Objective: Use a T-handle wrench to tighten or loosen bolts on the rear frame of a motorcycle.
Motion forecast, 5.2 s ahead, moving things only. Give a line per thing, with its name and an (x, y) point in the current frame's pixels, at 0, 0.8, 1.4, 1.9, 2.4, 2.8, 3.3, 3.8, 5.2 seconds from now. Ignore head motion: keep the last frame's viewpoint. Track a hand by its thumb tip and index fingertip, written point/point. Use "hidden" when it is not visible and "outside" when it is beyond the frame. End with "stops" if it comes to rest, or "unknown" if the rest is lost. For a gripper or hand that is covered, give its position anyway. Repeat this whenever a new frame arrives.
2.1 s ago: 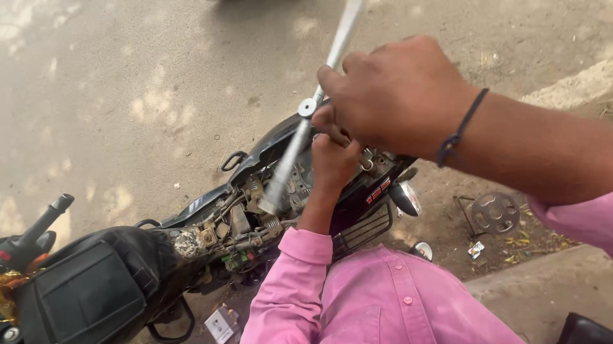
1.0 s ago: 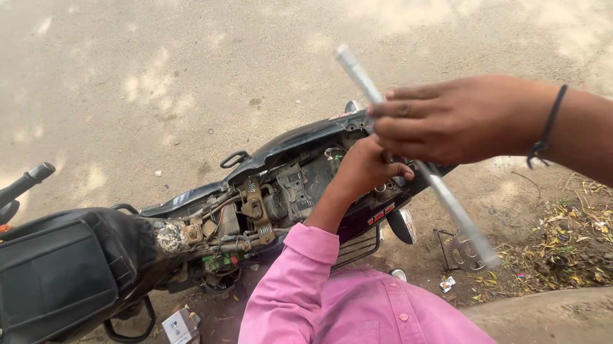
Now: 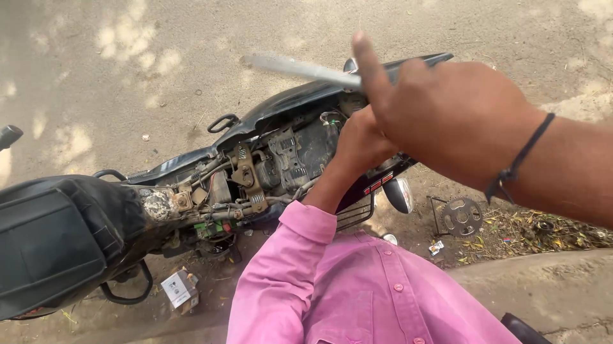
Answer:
steel T-handle wrench: (352, 82) (389, 135) (371, 97) (438, 126) (448, 153) (419, 122) (405, 89) (414, 51) (401, 142)
left hand: (409, 136)/(405, 116) (392, 147)/(399, 136) (387, 139)/(382, 128) (398, 153)/(398, 137) (400, 154)/(411, 144) (397, 143)/(403, 141) (389, 144)/(397, 134) (387, 114)/(396, 115) (400, 143)/(408, 146)
right hand: (402, 98)/(377, 65) (433, 118)/(383, 102) (413, 103)/(361, 88) (392, 108)/(391, 42) (465, 142)/(401, 136) (438, 113)/(380, 107) (465, 19)/(438, 20) (459, 164)/(450, 116) (403, 195)/(367, 148)

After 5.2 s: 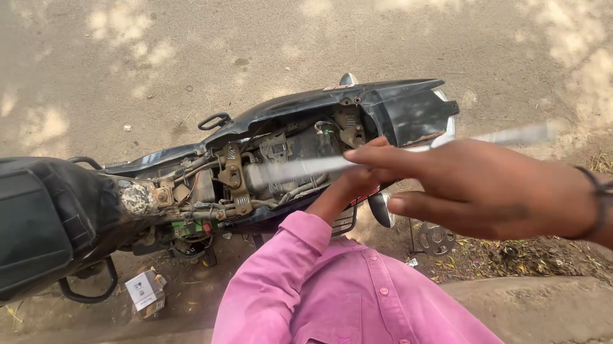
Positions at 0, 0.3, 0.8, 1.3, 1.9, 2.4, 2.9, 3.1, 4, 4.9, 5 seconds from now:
steel T-handle wrench: (393, 155) (376, 65) (410, 112) (372, 134) (367, 156) (380, 182) (511, 229) (512, 267) (421, 316) (393, 300) (392, 297)
small metal bolt: hidden hidden hidden hidden hidden hidden (319, 151) (302, 187) (346, 100) hidden hidden
left hand: (390, 156)/(397, 161) (383, 144)/(379, 142) (387, 155)/(380, 161) (377, 169)/(378, 165) (381, 172)/(377, 167) (385, 182)/(379, 182) (336, 156)/(335, 142) (307, 187)/(311, 174) (344, 97)/(348, 92) (347, 100)/(355, 100) (346, 103)/(355, 103)
right hand: (394, 202)/(362, 156) (370, 113)/(365, 87) (400, 110)/(374, 103) (385, 115)/(358, 104) (384, 147)/(374, 118) (364, 180)/(395, 166) (520, 208)/(527, 216) (522, 250)/(526, 264) (427, 313)/(432, 321) (397, 289)/(407, 299) (397, 289)/(407, 298)

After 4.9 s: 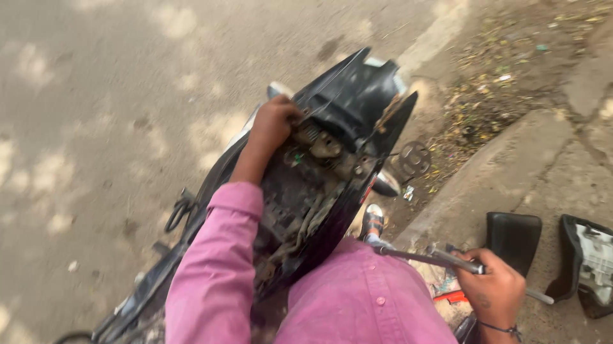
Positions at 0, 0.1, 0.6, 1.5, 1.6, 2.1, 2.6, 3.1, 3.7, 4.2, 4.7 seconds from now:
steel T-handle wrench: (458, 264) (456, 262) (461, 249) (545, 58) (532, 38) (374, 4) outside outside outside (310, 39) (304, 48)
left hand: (293, 118)/(301, 113) (294, 121)/(303, 116) (296, 123)/(298, 117) (284, 120)/(285, 116) (283, 118)/(284, 118) (283, 113)/(280, 113) (269, 119)/(270, 118) (273, 117)/(272, 115) (284, 114)/(284, 116) (284, 117)/(279, 112) (283, 114)/(278, 110)
right hand: (455, 253)/(468, 255) (455, 253)/(468, 255) (461, 244)/(472, 243) (530, 49)/(545, 48) (517, 29)/(523, 34) outside outside outside outside (293, 10)/(322, 3) (281, 26)/(313, 19)

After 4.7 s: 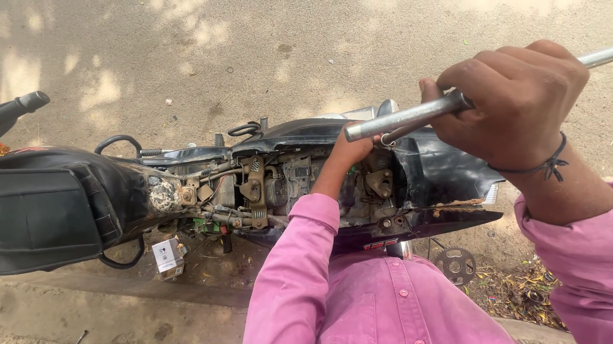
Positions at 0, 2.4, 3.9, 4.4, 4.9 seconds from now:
steel T-handle wrench: (441, 107) (353, 31) (388, 66) (380, 101) (399, 48)
left hand: (379, 137)/(379, 131) (404, 80)/(401, 62) (433, 109)/(414, 106) (416, 102)/(406, 79) (411, 98)/(404, 92)
right hand: (427, 84)/(457, 99) (359, 55)/(355, 20) (402, 121)/(373, 83) (402, 54)/(404, 47) (443, 54)/(434, 29)

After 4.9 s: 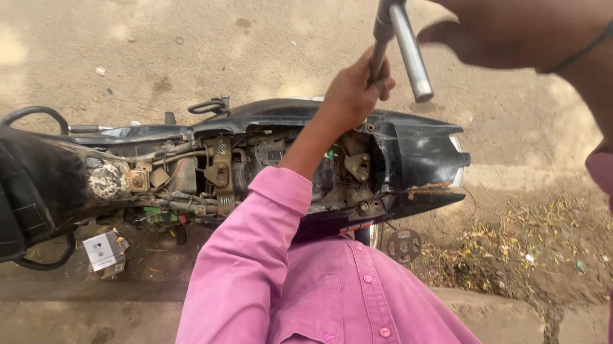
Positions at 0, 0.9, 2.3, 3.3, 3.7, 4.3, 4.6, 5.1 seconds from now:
steel T-handle wrench: (388, 24) (446, 63) (418, 8) (395, 98) (463, 56) (410, 3) (413, 31) (428, 62)
left hand: (393, 78)/(387, 72) (414, 108)/(395, 109) (401, 73)/(384, 93) (421, 96)/(412, 82) (426, 104)/(418, 106) (404, 76)/(381, 97) (403, 95)/(382, 107) (405, 97)/(393, 111)
right hand: (435, 33)/(428, 5) (396, 3)/outside (497, 49)/(491, 10) (316, 44)/(331, 36) outside/(504, 8) (501, 5)/outside outside (460, 167)/(420, 147)

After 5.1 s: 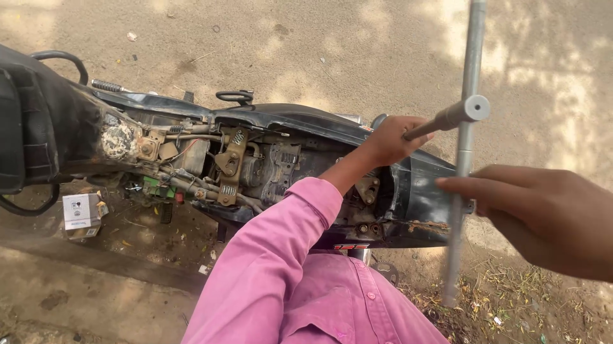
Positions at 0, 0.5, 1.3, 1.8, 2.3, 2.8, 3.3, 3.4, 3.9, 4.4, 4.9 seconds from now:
steel T-handle wrench: (467, 110) (420, 132) (467, 109) (418, 143) (465, 72) (472, 64) (459, 136) (506, 110) (477, 95) (446, 108) (395, 88)
left hand: (433, 136)/(419, 147) (425, 140)/(426, 118) (428, 151)/(419, 126) (420, 154)/(417, 149) (429, 131)/(419, 121) (462, 97)/(457, 79) (470, 146)/(458, 135) (464, 142)/(442, 141) (453, 132)/(453, 111) (436, 144)/(442, 120) (432, 149)/(424, 129)
right hand: (479, 212)/(446, 185) (402, 63)/(394, 39) (461, 65)/(504, 35) (436, 159)/(410, 116) (493, 130)/(516, 112) (540, 130)/(551, 117) (438, 109)/(458, 61) (482, 71)/(525, 43) (425, 219)/(409, 150) (496, 159)/(510, 108) (387, 143)/(348, 77)

